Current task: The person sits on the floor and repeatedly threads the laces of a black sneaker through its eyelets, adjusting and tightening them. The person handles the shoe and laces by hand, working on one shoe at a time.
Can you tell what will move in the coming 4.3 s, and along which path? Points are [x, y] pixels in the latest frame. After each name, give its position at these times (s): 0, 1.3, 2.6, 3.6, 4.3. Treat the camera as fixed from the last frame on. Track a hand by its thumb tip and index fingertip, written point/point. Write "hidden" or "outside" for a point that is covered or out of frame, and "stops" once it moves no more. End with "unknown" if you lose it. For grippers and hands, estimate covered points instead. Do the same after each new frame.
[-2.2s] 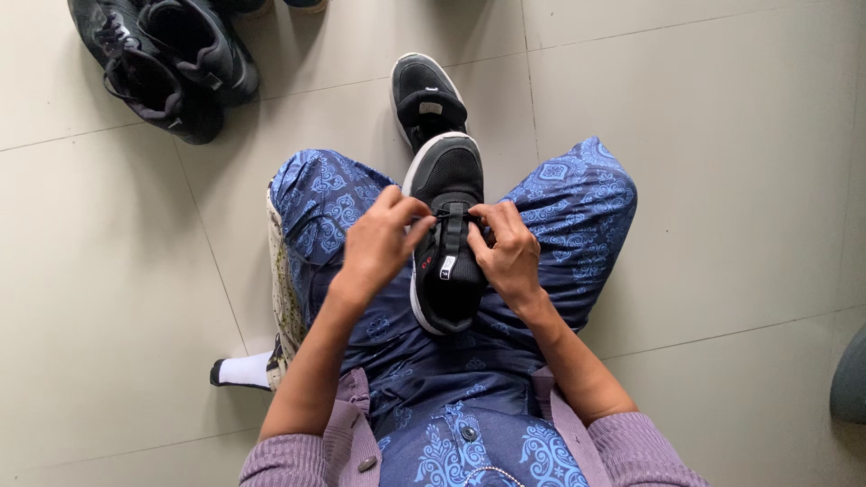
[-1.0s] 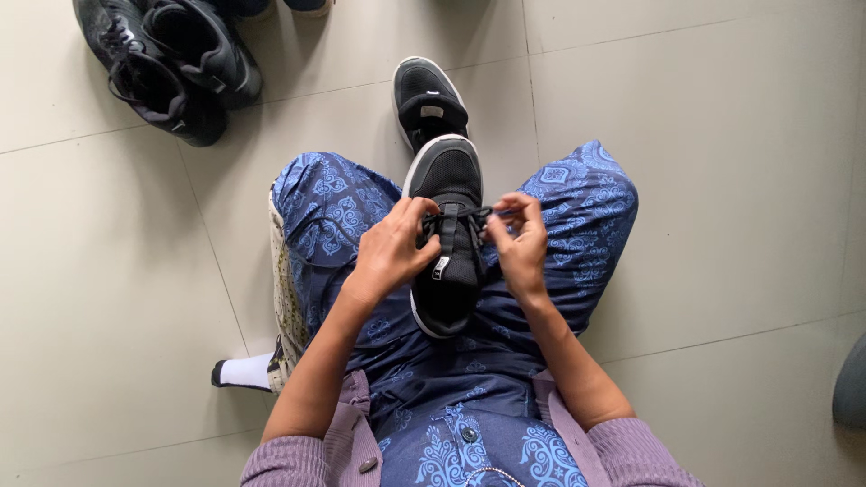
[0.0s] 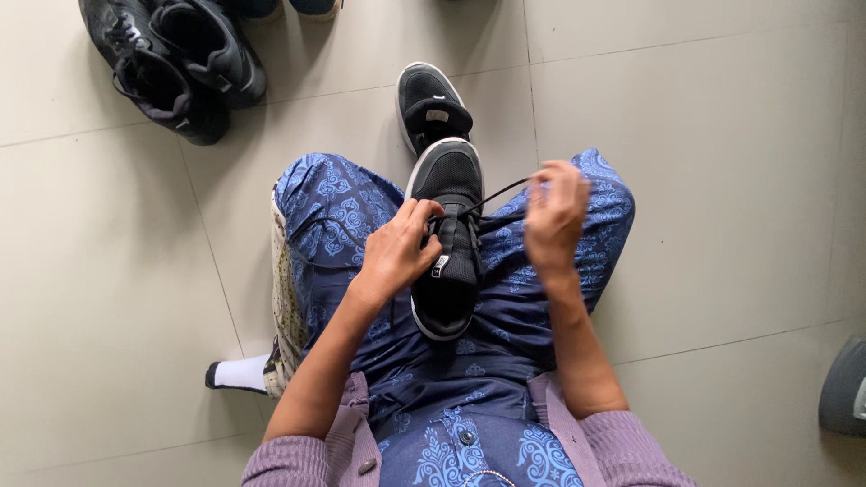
black shoelace: [495, 203] [500, 184] [448, 217] [446, 216] [470, 209]
left hand: [436, 238]/[439, 211] [432, 235]/[435, 209] [445, 210]/[432, 172] [439, 231]/[435, 227] [430, 232]/[424, 230]
right hand: [531, 174]/[534, 176] [548, 171]/[552, 167] [447, 217]/[445, 205] [457, 231]/[460, 226] [452, 277]/[459, 249]

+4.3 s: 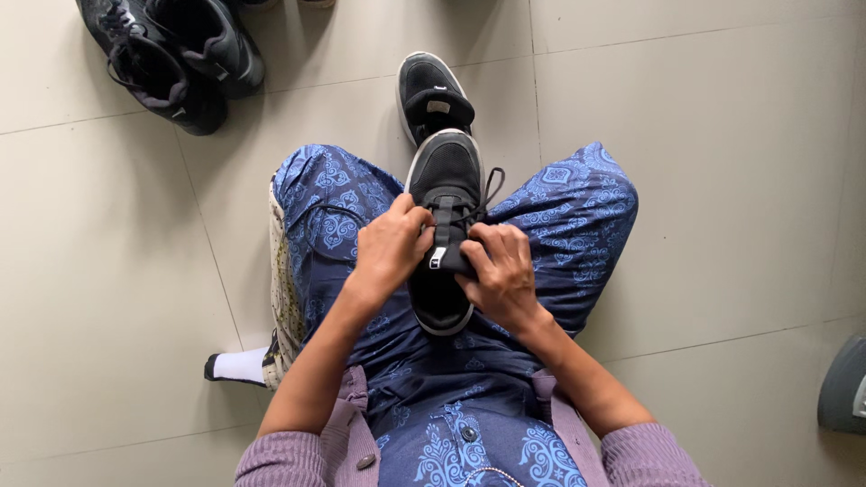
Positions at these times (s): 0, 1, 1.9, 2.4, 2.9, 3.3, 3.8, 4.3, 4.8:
black shoelace: [474, 206] [414, 234] [434, 225] [428, 228] [426, 244] [416, 229] [444, 220] stops
left hand: [432, 229]/[427, 226] [352, 261]/[356, 254] [425, 231]/[415, 225] [424, 276]/[418, 271] [400, 296]/[384, 308] [334, 235]/[316, 216] [435, 233]/[430, 224] stops
right hand: [454, 274]/[462, 246] [465, 263]/[476, 251] [468, 263]/[477, 254] [467, 249]/[474, 242] [449, 216]/[443, 208] [471, 218]/[467, 207] [462, 218]/[463, 209] [460, 225]/[461, 216] [457, 229]/[456, 219]

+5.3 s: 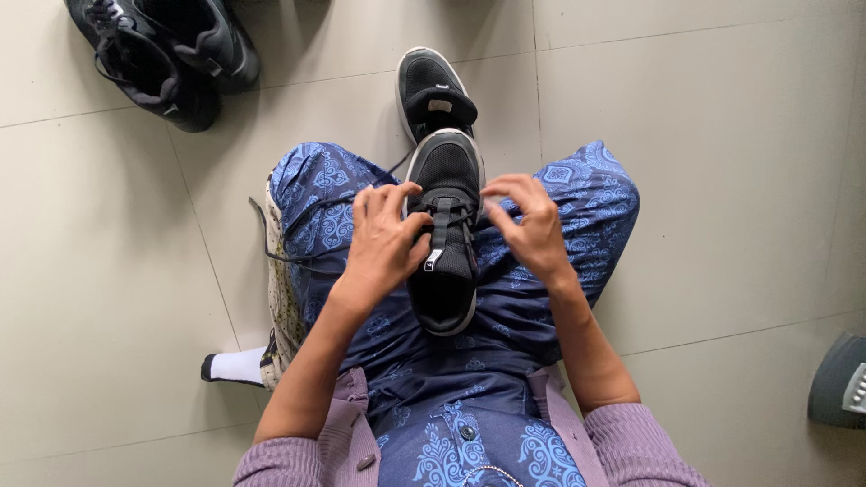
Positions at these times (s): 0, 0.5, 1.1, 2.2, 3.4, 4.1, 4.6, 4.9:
black shoelace: [444, 212] [444, 213] [446, 214] [436, 215] [429, 226] [380, 221] [399, 224] [398, 205]
left hand: [426, 235]/[426, 219] [430, 229]/[426, 221] [436, 236]/[435, 222] [430, 227]/[415, 220] [417, 252]/[410, 247] [263, 200]/[266, 169] [408, 232]/[402, 239] [335, 170]/[361, 173]
right hand: [484, 205]/[483, 195] [462, 231]/[457, 218] [460, 231]/[462, 219] [442, 275]/[456, 235] [463, 263]/[471, 254] stops

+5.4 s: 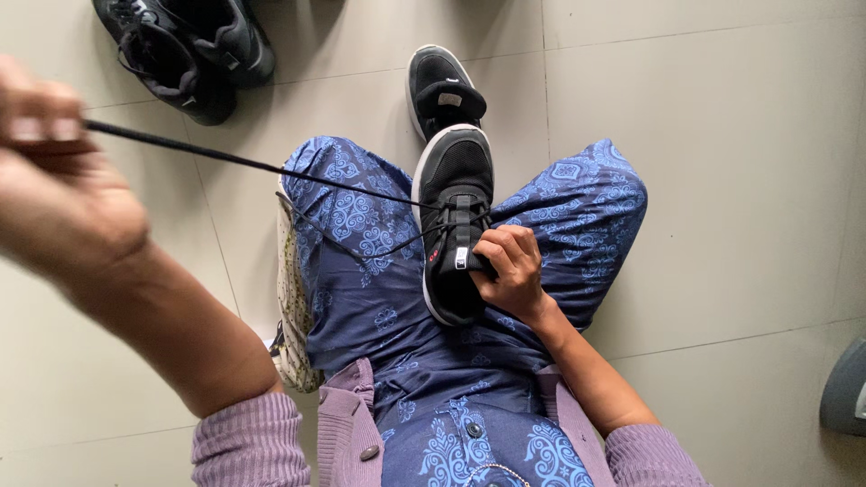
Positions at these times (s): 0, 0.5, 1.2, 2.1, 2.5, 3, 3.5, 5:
black shoelace: [325, 183] [312, 199] [447, 217] [455, 220] [457, 220] [457, 220] [456, 220] [462, 215]
left hand: outside outside [438, 204]/[441, 200] [440, 228]/[441, 221] [440, 224]/[441, 218] [441, 225]/[444, 221] [446, 222]/[443, 218] [438, 224]/[448, 211]
right hand: [474, 258]/[479, 247] [473, 260]/[477, 247] [460, 277]/[475, 253] [474, 238]/[479, 232] [476, 238]/[474, 224] [479, 238]/[472, 219] [475, 235]/[472, 219] [471, 239]/[481, 209]

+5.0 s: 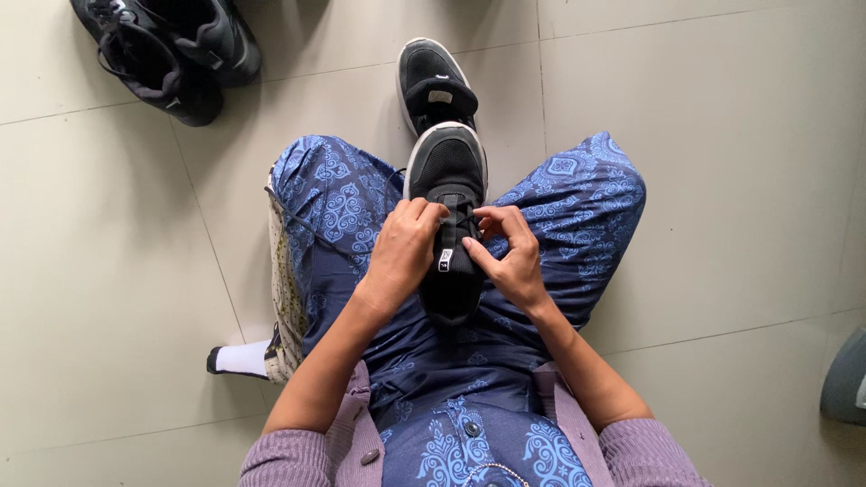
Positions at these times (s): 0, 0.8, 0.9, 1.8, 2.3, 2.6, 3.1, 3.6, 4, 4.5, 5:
left hand: [433, 225]/[442, 213] [443, 224]/[439, 220] [441, 225]/[437, 221] [442, 221]/[439, 216] [448, 227]/[441, 221] [457, 221]/[454, 216] [444, 230]/[438, 223] [451, 229]/[449, 223] [443, 230]/[438, 223] [446, 229]/[440, 222] [442, 237]/[440, 217]
right hand: [466, 240]/[476, 210] [467, 231]/[467, 220] [465, 232]/[466, 221] [451, 244]/[464, 224] [467, 231]/[471, 227] [464, 229]/[467, 220] [463, 230]/[467, 223] [463, 229]/[467, 221] [467, 227]/[464, 218] [460, 224]/[464, 223] [477, 219]/[477, 216]

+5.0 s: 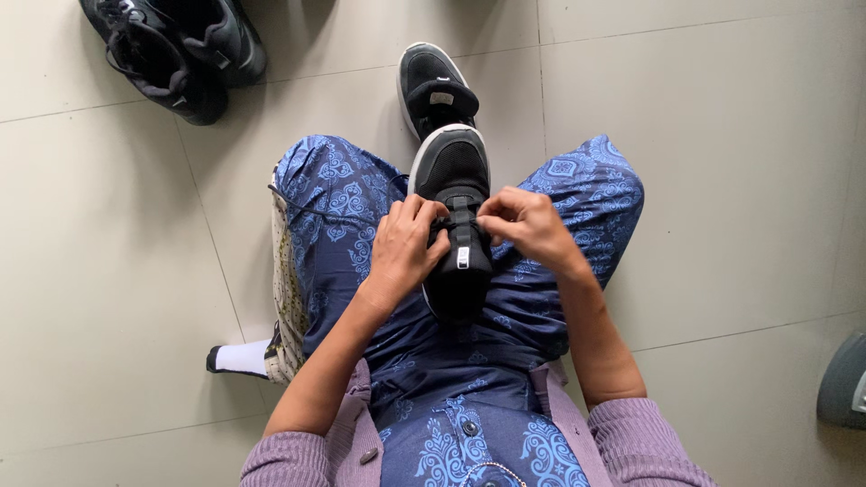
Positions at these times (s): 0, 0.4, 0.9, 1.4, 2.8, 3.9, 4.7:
black shoelace: [467, 219] [491, 203] [510, 197] [451, 216] stops
left hand: [445, 236]/[443, 216] [439, 233]/[437, 200] [435, 233]/[429, 219] [437, 234]/[430, 224] [424, 228]/[416, 220] [423, 214]/[419, 209] [405, 208]/[398, 193]
right hand: [480, 219]/[480, 216] [535, 178]/[530, 179] [654, 134]/[676, 121] [460, 228]/[466, 217] [471, 275]/[483, 230] [482, 220]/[485, 195] [494, 215]/[495, 193]

